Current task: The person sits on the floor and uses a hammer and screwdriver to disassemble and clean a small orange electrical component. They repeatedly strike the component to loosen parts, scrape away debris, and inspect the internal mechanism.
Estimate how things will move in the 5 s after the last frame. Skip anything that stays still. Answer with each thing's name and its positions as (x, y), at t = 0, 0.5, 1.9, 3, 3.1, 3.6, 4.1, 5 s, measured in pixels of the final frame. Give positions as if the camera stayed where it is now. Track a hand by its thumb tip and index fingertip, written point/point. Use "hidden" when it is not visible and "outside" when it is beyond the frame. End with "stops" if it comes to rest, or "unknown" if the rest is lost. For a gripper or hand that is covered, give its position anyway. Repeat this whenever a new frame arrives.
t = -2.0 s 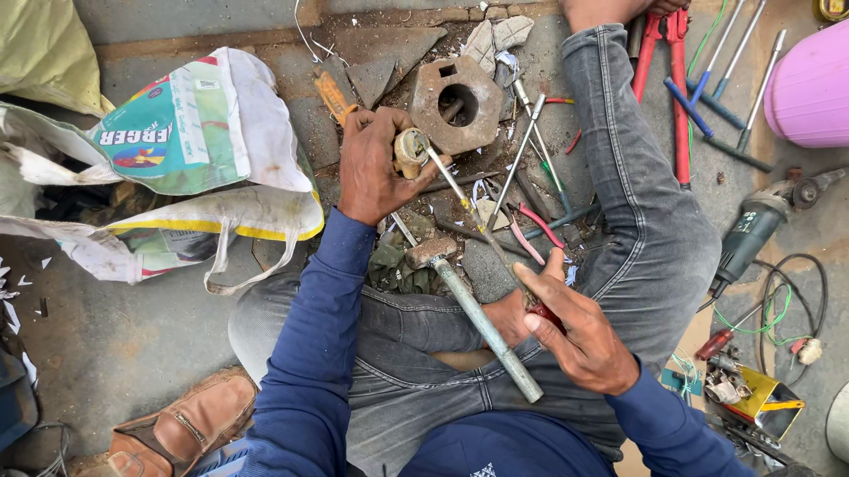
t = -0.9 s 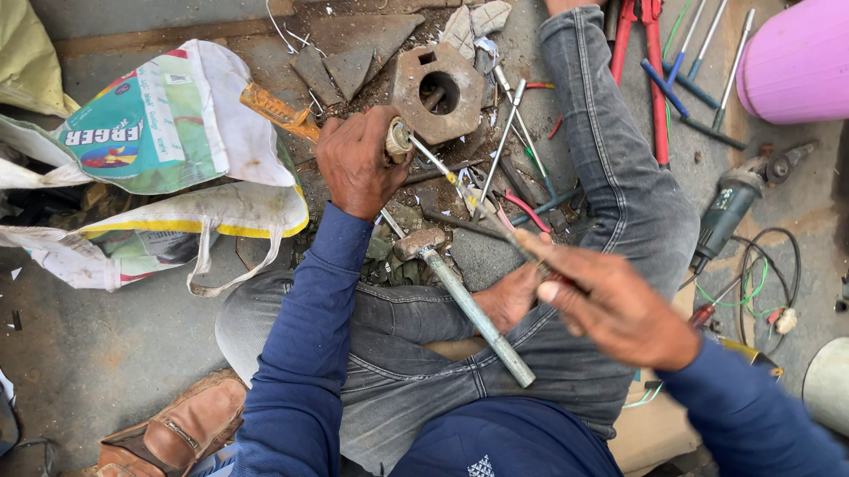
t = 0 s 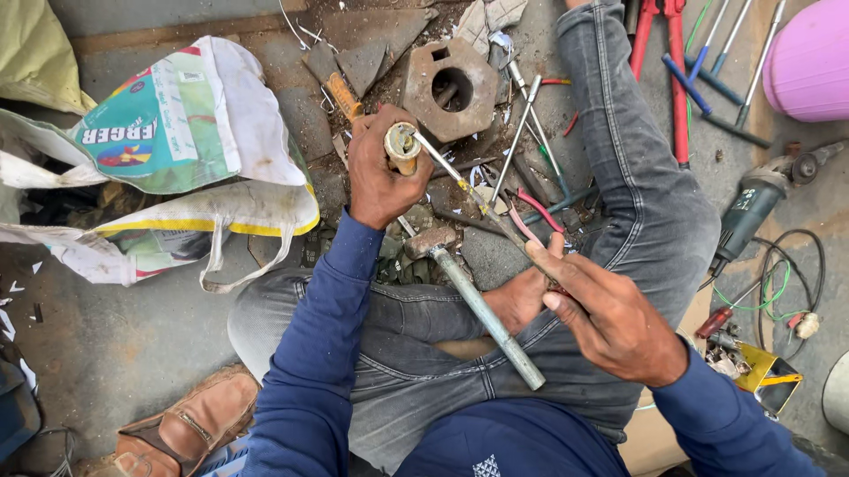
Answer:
orange component with round metal end: (378, 130) (384, 136) (389, 136) (411, 144) (411, 143) (403, 140) (411, 143) (367, 131)
long red-handled screwdriver: (501, 223) (534, 230) (527, 242) (507, 243) (529, 221) (553, 168) (551, 202) (569, 245)
left hand: (423, 151)/(412, 131) (429, 164)/(419, 138) (433, 174)/(432, 152) (456, 179)/(448, 157) (455, 179)/(448, 154) (427, 164)/(426, 133) (415, 161)/(433, 120) (334, 100)/(340, 88)
right hand: (547, 299)/(529, 245) (593, 295)/(555, 227) (591, 323)/(570, 254) (572, 314)/(561, 266) (579, 296)/(576, 247) (528, 204)/(551, 173) (553, 187)/(577, 165) (491, 232)/(477, 215)

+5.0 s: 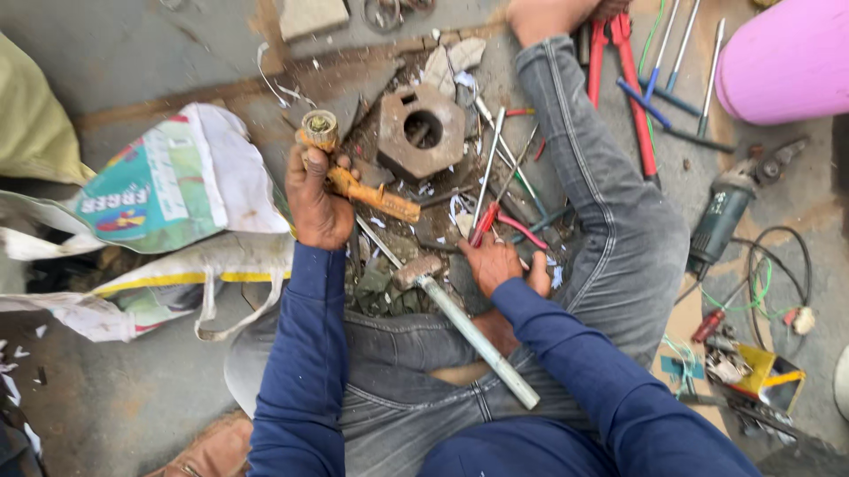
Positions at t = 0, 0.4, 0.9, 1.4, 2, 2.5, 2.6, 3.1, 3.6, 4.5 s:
orange component with round metal end: (345, 176) (345, 171) (371, 159) (404, 186) (403, 191) (406, 194) (405, 195) (409, 203) (411, 202) (385, 192)
black-handled T socket wrench: (486, 179) (487, 180) (572, 221) (622, 248) (610, 253) (605, 251) (605, 251) (608, 245) (603, 242) (514, 159)
left hand: (311, 152)/(317, 140) (321, 144)/(321, 128) (390, 169)/(366, 141) (428, 210)/(409, 169) (429, 219)/(411, 170) (431, 225)/(413, 172) (431, 228)/(412, 175) (434, 235)/(414, 178) (439, 232)/(404, 198) (390, 174)/(376, 157)
right hand: (476, 257)/(463, 243) (475, 256)/(463, 238) (614, 231)/(616, 230) (723, 298)/(711, 280) (757, 294)/(724, 287) (764, 288)/(723, 281) (763, 284)/(722, 278) (769, 269)/(728, 265) (756, 262)/(722, 252) (515, 218)/(508, 195)

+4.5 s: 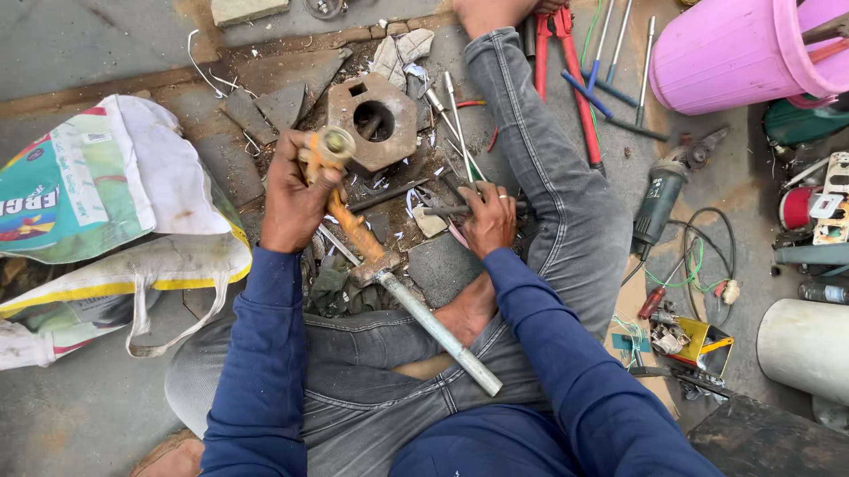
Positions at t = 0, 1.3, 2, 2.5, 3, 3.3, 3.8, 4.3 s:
orange component with round metal end: (334, 186) (305, 175) (293, 169) (310, 174) (335, 162) (338, 165) (329, 163) (331, 164)
black-handled T socket wrench: (464, 148) (413, 161) stops
teal-handled T socket wrench: (464, 152) (473, 164) (465, 159) (460, 155) (531, 178) (540, 227) (522, 226) (522, 225)
left hand: (338, 167)/(323, 149) (295, 148)/(292, 130) (285, 148)/(287, 113) (308, 152)/(293, 113) (365, 189)/(328, 142) (379, 198)/(322, 145) (385, 199)/(318, 142) (388, 197)/(318, 146)
right hand: (470, 208)/(462, 186) (489, 195)/(500, 174) (486, 197)/(494, 201) (476, 191)/(488, 199) (611, 208)/(623, 194) (648, 243)/(664, 245) (633, 238)/(653, 231) (639, 232)/(648, 234)

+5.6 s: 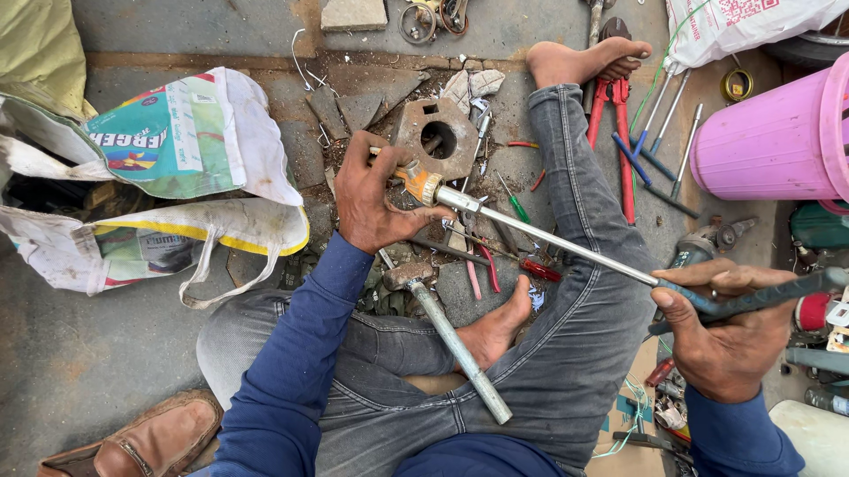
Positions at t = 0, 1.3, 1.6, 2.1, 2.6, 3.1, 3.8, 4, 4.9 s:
orange component with round metal end: (414, 179) (416, 180) (399, 176) (384, 176) (374, 206) (476, 271) (473, 220) (462, 223) hidden
teal-handled T socket wrench: (590, 254) (590, 261) (610, 229) (510, 197) (503, 204) (550, 208) stops
left hand: (456, 216)/(405, 157) (449, 223)/(407, 162) (433, 202)/(404, 166) (412, 192)/(387, 162) (413, 197)/(385, 175) (507, 294)/(487, 236) unknown
right hand: (662, 286)/(724, 279) (648, 321)/(702, 314) (675, 278)/(734, 278) (527, 223)/(526, 228) (507, 238)/(503, 239) (435, 327)/(423, 297) (402, 297)/(397, 293) (388, 281)/(385, 277) (346, 293)/(344, 292)

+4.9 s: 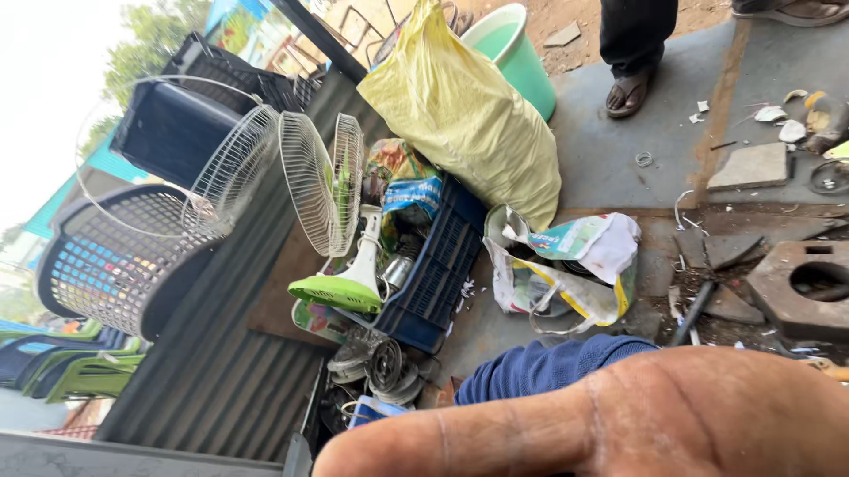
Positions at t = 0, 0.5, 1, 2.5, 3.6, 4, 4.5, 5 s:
orange component with round metal end: hidden hidden hidden (664, 401) (668, 341) (670, 342) (673, 336) (686, 341)
silver ring spanner: (700, 361) (700, 361) (700, 361) (700, 361) (730, 394) (712, 380) (690, 404) (752, 373)
left hand: outside/(768, 386) outside outside (651, 382)/(662, 388) (659, 316)/(678, 320) (662, 319)/(677, 324) (661, 315)/(673, 310) (677, 322)/(691, 310)

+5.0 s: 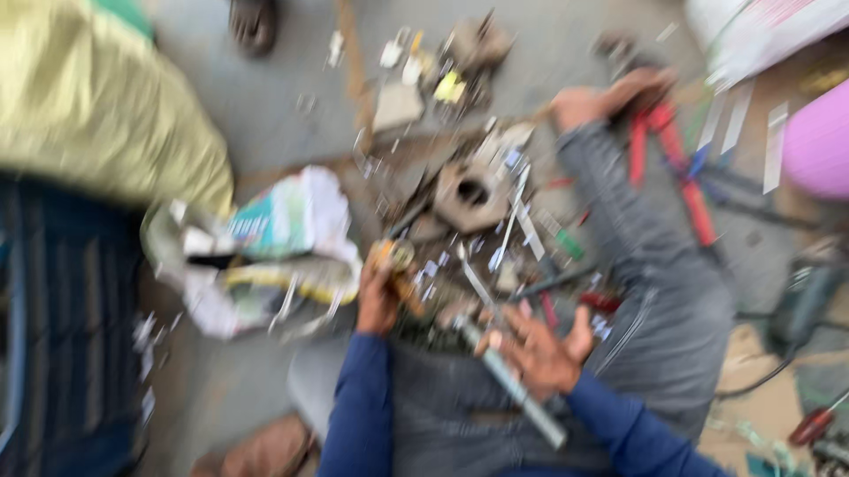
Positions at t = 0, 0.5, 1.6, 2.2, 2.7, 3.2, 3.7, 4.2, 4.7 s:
orange component with round metal end: (397, 272) (406, 273) (409, 274) (414, 264) (413, 267) (428, 259) (452, 232) (463, 233) (467, 232)
silver ring spanner: (480, 288) (482, 290) (463, 333) (474, 304) (471, 310) (485, 301) (510, 271) (512, 256) (519, 258)
left hand: (386, 260)/(388, 243) (397, 262)/(404, 253) (401, 262)/(406, 256) (416, 265)/(404, 260) (416, 267)/(400, 263) (412, 266)/(410, 263) (439, 236)/(431, 227) (457, 235)/(443, 248) (448, 239)/(445, 248)
right hand: (497, 338)/(484, 318) (487, 326)/(482, 307) (486, 371)/(456, 326) (490, 333)/(482, 289) (482, 344)/(475, 293) (486, 321)/(482, 285) (507, 283)/(501, 255) (520, 271)/(513, 250) (521, 270)/(515, 253)

